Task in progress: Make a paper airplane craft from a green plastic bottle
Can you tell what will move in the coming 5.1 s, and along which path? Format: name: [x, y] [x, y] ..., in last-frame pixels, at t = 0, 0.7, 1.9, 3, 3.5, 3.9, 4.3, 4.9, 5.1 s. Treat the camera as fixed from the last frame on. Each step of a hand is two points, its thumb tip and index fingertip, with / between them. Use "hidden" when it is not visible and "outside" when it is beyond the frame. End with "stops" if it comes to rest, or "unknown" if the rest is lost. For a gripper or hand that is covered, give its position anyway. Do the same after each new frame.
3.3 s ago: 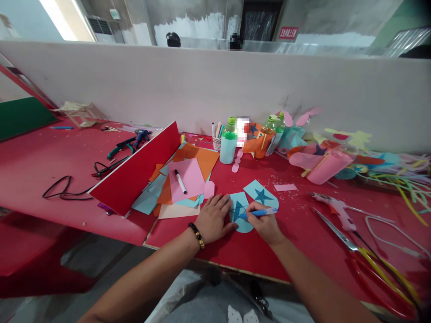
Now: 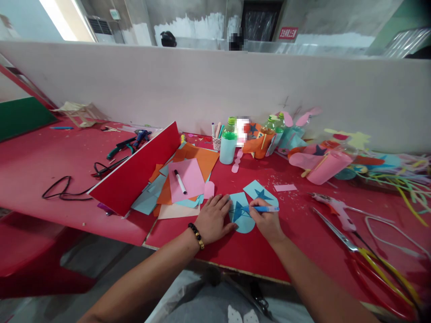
blue marker pen: [263, 208] [263, 208] [264, 209] [266, 207] [266, 206] [272, 204] [265, 207] stops
left hand: [237, 226]/[234, 203] [237, 226]/[234, 202] [238, 228]/[233, 202] [239, 233]/[233, 202] [240, 233]/[236, 204] [237, 225]/[237, 215] [228, 220]/[237, 215] [232, 218]/[240, 210] [231, 218]/[240, 210]
right hand: [250, 207]/[251, 210] [251, 207]/[251, 209] [251, 208]/[252, 211] [253, 206]/[254, 209] [254, 204]/[254, 207] [259, 202]/[259, 205] [256, 205]/[256, 208] stops

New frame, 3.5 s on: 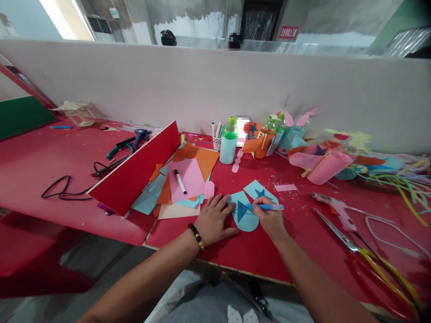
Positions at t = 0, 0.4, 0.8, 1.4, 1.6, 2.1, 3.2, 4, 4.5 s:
left hand: [240, 233]/[237, 204] [237, 225]/[237, 215] [228, 220]/[237, 215] [232, 218]/[240, 210] stops

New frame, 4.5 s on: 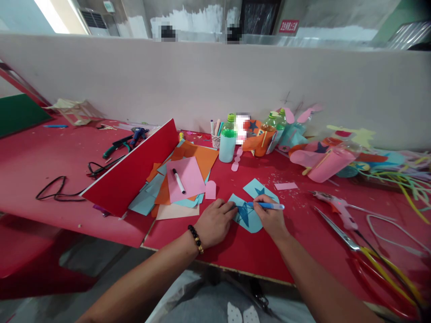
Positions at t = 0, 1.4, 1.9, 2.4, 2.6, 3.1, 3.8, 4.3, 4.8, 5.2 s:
blue marker pen: [266, 205] [266, 208] [267, 207] [268, 208] [268, 208] [260, 215] stops
right hand: [255, 203]/[255, 206] [254, 204]/[254, 208] [255, 205]/[255, 209] [256, 206]/[256, 210] [256, 206]/[257, 210] [248, 215]/[248, 218] stops

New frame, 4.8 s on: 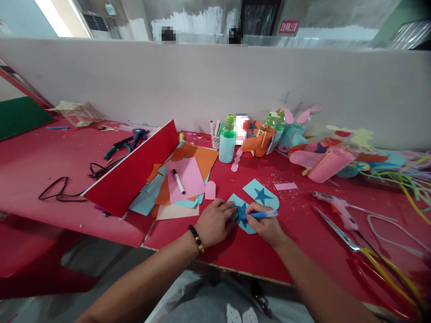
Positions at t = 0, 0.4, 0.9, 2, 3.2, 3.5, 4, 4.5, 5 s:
blue marker pen: [259, 215] [261, 215] [259, 215] [258, 216] [259, 215] [258, 215] [268, 203] [268, 193] [255, 191]
light blue paper wing with star: [242, 213] [242, 213] [242, 213] [241, 213] [242, 213] [242, 213] [235, 200] [239, 204] [238, 203]
light blue paper wing with star: [261, 195] [261, 195] [261, 195] [261, 195] [261, 195] [261, 195] [259, 190] [266, 187] [263, 186]
left hand: [234, 222]/[239, 211] [234, 222]/[239, 211] [235, 222]/[239, 211] [234, 223]/[239, 211] [234, 222]/[240, 212] [235, 223]/[239, 211] [231, 216]/[232, 203] [233, 220]/[236, 220] [229, 212]/[232, 204]
right hand: [247, 216]/[247, 219] [248, 216]/[248, 219] [248, 216]/[249, 219] [247, 216]/[247, 219] [248, 216]/[248, 218] [248, 215]/[248, 218] [259, 196]/[257, 193] [260, 188]/[255, 185] [243, 189]/[245, 191]

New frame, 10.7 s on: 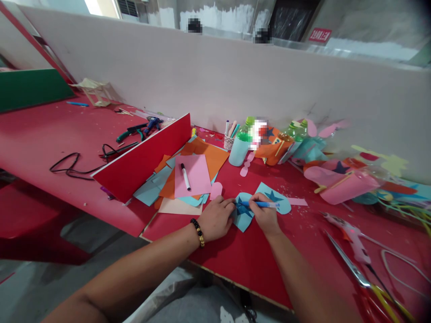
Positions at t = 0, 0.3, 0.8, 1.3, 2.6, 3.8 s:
blue marker pen: [261, 205] [263, 204] [260, 204] [263, 205] [268, 202] [296, 200]
light blue paper wing with star: [243, 212] [243, 212] [243, 212] [244, 212] [245, 211] [256, 198]
left hand: [231, 219]/[237, 211] [232, 218]/[237, 212] [231, 218]/[237, 212] [231, 219]/[237, 212] [232, 219]/[237, 212] [238, 210]/[245, 211]
right hand: [251, 201]/[252, 206] [252, 201]/[253, 205] [251, 201]/[252, 206] [252, 202]/[252, 207] [258, 197]/[257, 200] [286, 190]/[278, 185]

